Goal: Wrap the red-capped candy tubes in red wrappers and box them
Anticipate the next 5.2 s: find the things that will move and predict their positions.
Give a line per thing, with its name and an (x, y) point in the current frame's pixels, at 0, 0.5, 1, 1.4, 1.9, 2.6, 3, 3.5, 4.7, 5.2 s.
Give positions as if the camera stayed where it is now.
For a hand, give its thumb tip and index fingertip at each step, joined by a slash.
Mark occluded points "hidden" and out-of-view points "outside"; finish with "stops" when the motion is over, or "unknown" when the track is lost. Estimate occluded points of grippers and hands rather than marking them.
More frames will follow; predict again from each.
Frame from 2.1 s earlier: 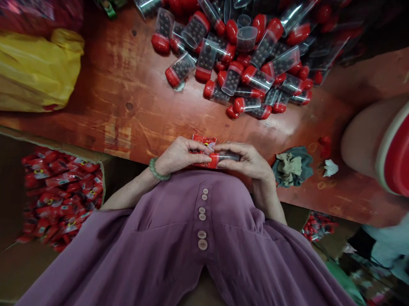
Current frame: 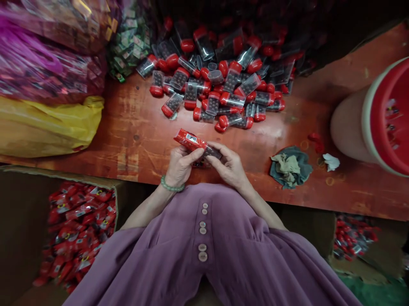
red-capped candy tube: (210, 150) (208, 148) (207, 146) (205, 145) (209, 143) (205, 147) (199, 155) hidden hidden hidden
red printed wrapper: (189, 141) (185, 135) (184, 132) (185, 128) (191, 129) (197, 142) (194, 153) hidden hidden hidden
red-capped candy tube: (213, 103) (213, 103) (213, 103) (213, 103) (213, 103) (213, 103) (213, 103) (213, 103) (216, 97) (221, 121)
left hand: (205, 149)/(201, 146) (201, 141)/(201, 139) (201, 138)/(202, 135) (202, 135)/(203, 135) (208, 138)/(208, 141) (205, 146)/(206, 149) (203, 160)/(203, 156) (85, 212)/(70, 206) (201, 161)/(202, 162) (199, 154)/(198, 157)
right hand: (207, 157)/(204, 144) (202, 155)/(206, 141) (202, 151)/(206, 143) (204, 152)/(205, 144) (205, 149)/(206, 140) (201, 158)/(208, 146) (192, 172)/(203, 160) (204, 170)/(203, 156) (208, 109)/(208, 99) (225, 124)/(226, 109)

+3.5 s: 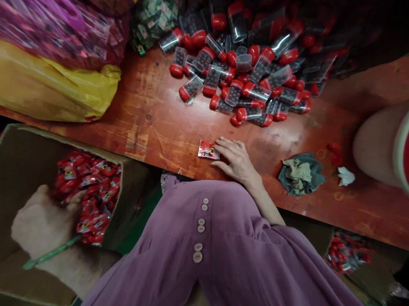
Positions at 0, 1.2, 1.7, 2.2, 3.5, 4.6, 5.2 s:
red-capped candy tube: (235, 92) (239, 84) (242, 111) (234, 143) (221, 150) (220, 138) (217, 139)
red printed wrapper: hidden hidden (212, 142) (209, 144) (205, 142) (205, 129) (201, 120)
left hand: (92, 181)/(78, 173) (210, 152)/(212, 152) (210, 143)/(209, 147) (211, 148)/(210, 146) (202, 144)/(208, 148) (214, 133)/(213, 138) (212, 131)/(209, 131)
right hand: (212, 161)/(213, 147) (228, 98)/(230, 87) (246, 115)/(249, 99) (237, 151)/(232, 137) (219, 149)/(214, 144) (217, 142)/(214, 130) (212, 147)/(213, 127)

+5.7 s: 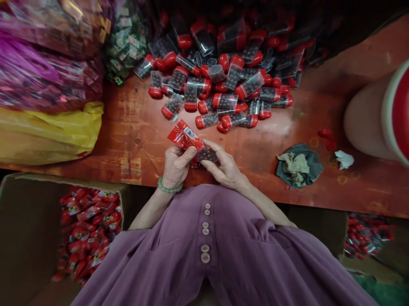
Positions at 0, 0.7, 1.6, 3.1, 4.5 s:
red-capped candy tube: (204, 151) (206, 147) (204, 143) (207, 150) (205, 145)
left hand: (197, 146)/(197, 144) (203, 140)/(201, 141) (197, 135)/(198, 133) (204, 148)/(201, 145) (200, 140)/(204, 139)
right hand: (203, 163)/(200, 139) (204, 155)/(201, 134) (200, 151)/(201, 127) (205, 157)/(204, 136) (203, 151)/(203, 144)

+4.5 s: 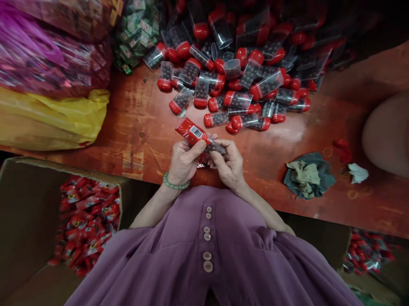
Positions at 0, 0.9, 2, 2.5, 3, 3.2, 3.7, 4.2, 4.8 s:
red printed wrapper: (192, 133) (206, 145) (46, 242) hidden hidden hidden hidden hidden hidden
red-capped candy tube: (181, 101) (181, 101) (181, 101) (181, 101) (181, 101) (181, 101) (179, 103) (202, 108) (236, 161)
left hand: (210, 140)/(212, 139) (213, 151)/(214, 149) (77, 226)/(69, 233) (102, 204)/(91, 203) (208, 218)/(203, 210) (216, 168)/(217, 155) (209, 161)/(208, 163) stops
right hand: (211, 152)/(211, 145) (211, 165)/(218, 152) (207, 170)/(206, 156) (211, 168)/(208, 164) (211, 166)/(208, 166) (210, 164)/(207, 163) (189, 106)/(181, 103) (203, 116)/(195, 108) (241, 156)/(231, 147)

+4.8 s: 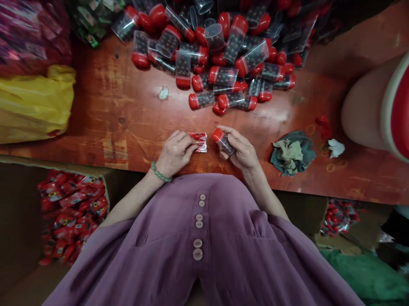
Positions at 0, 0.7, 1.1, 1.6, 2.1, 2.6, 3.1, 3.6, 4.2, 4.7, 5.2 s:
red-capped candy tube: (224, 142) (217, 157) (215, 158) (210, 154) (204, 146) (190, 138) (187, 133) (180, 128) (179, 128) (183, 135) hidden
red printed wrapper: (197, 139) (195, 151) (195, 156) (196, 154) (185, 139) (161, 125) (152, 119) (144, 113) (155, 118) (170, 132) (79, 195)
left hand: (198, 144)/(195, 147) (198, 156)/(196, 156) (198, 161)/(197, 161) (198, 159)/(202, 156) (189, 155)/(175, 124) (175, 132)/(178, 131) (171, 124)/(175, 125) (161, 118)/(167, 114) (164, 121)/(173, 118) (176, 137)/(182, 139) (106, 195)/(101, 189)
right hand: (227, 135)/(218, 127) (211, 150)/(204, 148) (209, 151)/(201, 150) (203, 145)/(200, 148) (198, 132)/(192, 135) (183, 145)/(182, 123) (184, 138)/(180, 126) (180, 135)/(178, 127) (174, 134)/(181, 124) (175, 148)/(189, 138) (184, 160)/(187, 153)

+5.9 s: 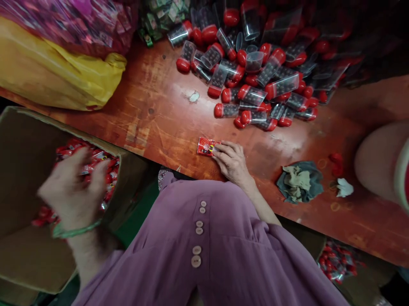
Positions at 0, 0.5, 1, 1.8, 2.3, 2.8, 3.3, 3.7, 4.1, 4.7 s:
red-capped candy tube: (226, 110) (226, 110) (226, 111) (226, 125) (229, 143) (232, 163) (230, 162) (226, 159) (225, 157) (211, 140)
red printed wrapper: hidden hidden hidden (212, 143) (211, 142) (213, 150) (213, 155) (214, 156) (214, 155) (192, 127)
left hand: (142, 164)/(139, 149) (207, 151)/(217, 150) (212, 152)/(212, 152) (212, 150)/(209, 152) (211, 143)/(209, 142) (212, 156)/(214, 154) (212, 160)/(214, 158) (213, 160)/(213, 157) (215, 159)/(219, 156) (200, 135)/(204, 136)
right hand: (213, 156)/(210, 154) (215, 153)/(215, 152) (223, 116)/(220, 106) (215, 131)/(217, 114) unknown

